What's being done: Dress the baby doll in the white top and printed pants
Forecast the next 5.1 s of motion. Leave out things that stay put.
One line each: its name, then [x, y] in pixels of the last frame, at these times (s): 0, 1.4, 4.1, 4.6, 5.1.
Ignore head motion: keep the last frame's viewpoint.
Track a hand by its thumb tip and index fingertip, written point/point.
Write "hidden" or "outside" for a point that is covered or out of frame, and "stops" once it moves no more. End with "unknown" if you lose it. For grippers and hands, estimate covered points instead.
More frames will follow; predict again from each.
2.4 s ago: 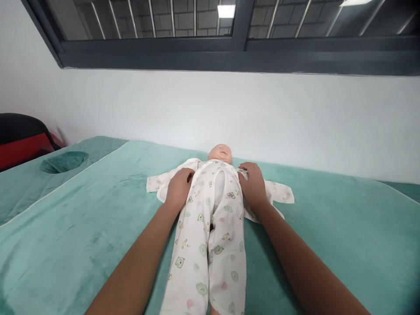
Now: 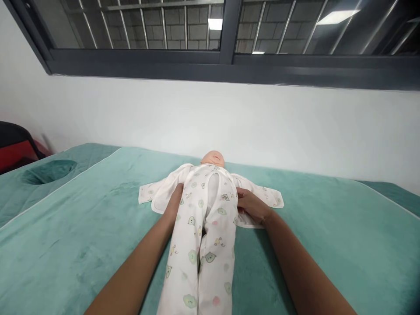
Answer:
printed baby pants: [203, 236] [211, 233] hidden [208, 229] [205, 227]
right hand: [231, 205]/[224, 198] [230, 199]/[223, 186] unknown

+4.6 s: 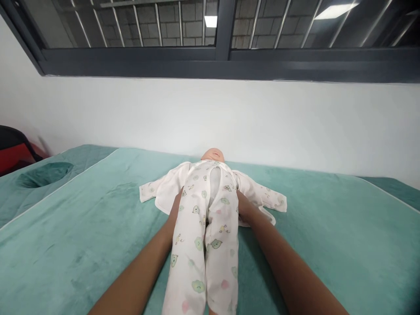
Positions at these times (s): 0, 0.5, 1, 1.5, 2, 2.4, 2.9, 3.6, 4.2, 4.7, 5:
printed baby pants: [206, 229] [204, 227] [206, 227] [205, 227] [206, 229] [205, 229] [203, 229] [203, 243] [205, 266] [205, 261] [204, 248]
right hand: [221, 198]/[215, 195] [225, 193]/[220, 192] [233, 192]/[227, 194] [238, 182]/[233, 182] [227, 171]/[226, 175] [232, 175]/[231, 174] [202, 305]/[191, 312] outside/[227, 306] outside outside [237, 236]/[226, 227]

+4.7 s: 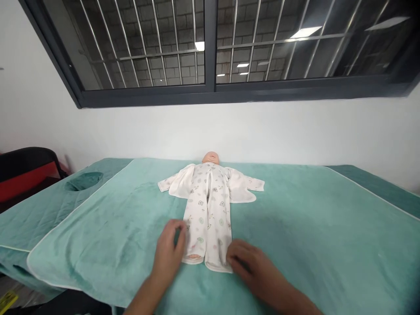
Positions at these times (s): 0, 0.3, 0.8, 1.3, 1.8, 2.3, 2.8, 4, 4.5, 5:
white baby top: [211, 171] [211, 171] [211, 171] [211, 171] [212, 178] [212, 180] [211, 182] [213, 182] [213, 184] [212, 185]
printed baby pants: [208, 214] [208, 214] [210, 213] [209, 214] [211, 225] stops
left hand: [183, 231]/[186, 229] [190, 203]/[191, 194] [197, 199]/[201, 194] [194, 199]/[195, 199] [174, 202]/[176, 201] [169, 193]/[168, 194] [169, 192]/[168, 192] [169, 192]/[168, 192] [169, 192]/[169, 193] [184, 181]/[186, 181]
right hand: [231, 255]/[231, 264] [228, 204]/[221, 201] [224, 201]/[220, 200] [231, 210]/[226, 213] [245, 206]/[241, 202] [231, 177]/[233, 179] [204, 178]/[208, 177] [225, 200]/[224, 197] [220, 206]/[219, 202] [209, 185]/[206, 183]

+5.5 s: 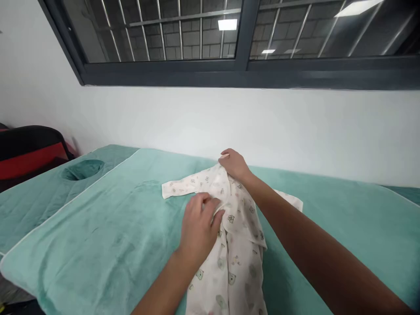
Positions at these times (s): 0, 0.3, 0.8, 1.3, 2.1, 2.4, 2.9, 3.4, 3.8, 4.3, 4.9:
white baby top: [229, 195] [224, 199] [224, 202] [226, 201] [230, 202] stops
left hand: [218, 209]/[220, 204] [217, 232]/[225, 228] [178, 192]/[178, 180] [167, 193]/[174, 183] [226, 164]/[229, 167] [224, 162]/[226, 164] [228, 164]/[230, 167] [230, 164]/[228, 168] [232, 166]/[228, 167] [230, 167]/[228, 164] [225, 166]/[227, 166]
right hand: [221, 162]/[220, 156] [231, 166]/[227, 161] [232, 168]/[228, 166] [241, 173]/[237, 166] [231, 171]/[234, 178] [229, 173]/[234, 177] [233, 163]/[234, 169] [230, 166]/[229, 169] [230, 169]/[230, 168] [230, 170]/[228, 168] [234, 168]/[233, 167]

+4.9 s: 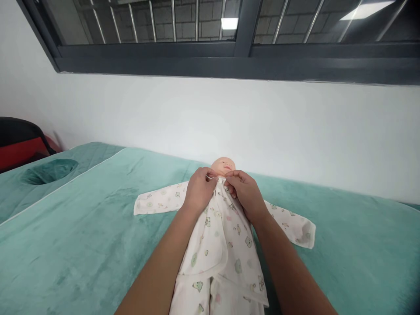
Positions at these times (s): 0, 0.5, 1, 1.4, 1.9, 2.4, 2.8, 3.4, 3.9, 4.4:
left hand: [217, 178]/[219, 177] [221, 181]/[221, 180] [218, 180]/[222, 180] [220, 183]/[226, 181] [219, 180]/[222, 178] [212, 194]/[214, 194] [212, 192]/[212, 194] [223, 189]/[224, 192] [227, 190]/[221, 193] [220, 195]/[221, 189]
right hand: [228, 180]/[226, 178] [223, 184]/[223, 181] [228, 181]/[225, 182] [230, 180]/[227, 182] [230, 179]/[227, 181] [225, 198]/[229, 205] [217, 199]/[218, 205] [229, 193]/[228, 197] [222, 201]/[222, 197] [226, 195]/[225, 195]

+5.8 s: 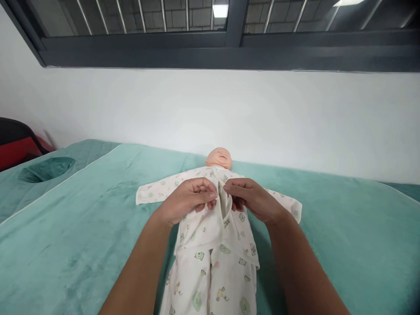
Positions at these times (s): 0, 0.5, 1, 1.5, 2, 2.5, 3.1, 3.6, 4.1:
left hand: [217, 193]/[215, 197] [220, 194]/[217, 196] [222, 194]/[217, 195] [224, 197]/[216, 198] [218, 192]/[213, 189] [217, 190]/[208, 188] [220, 190]/[219, 188] [219, 188]/[220, 187] [220, 201]/[224, 190]
right hand: [224, 187]/[232, 201] [220, 189]/[229, 204] [224, 191]/[225, 198] [218, 207]/[223, 196] [218, 204]/[225, 196] [219, 198]/[221, 196] [221, 191]/[223, 202] stops

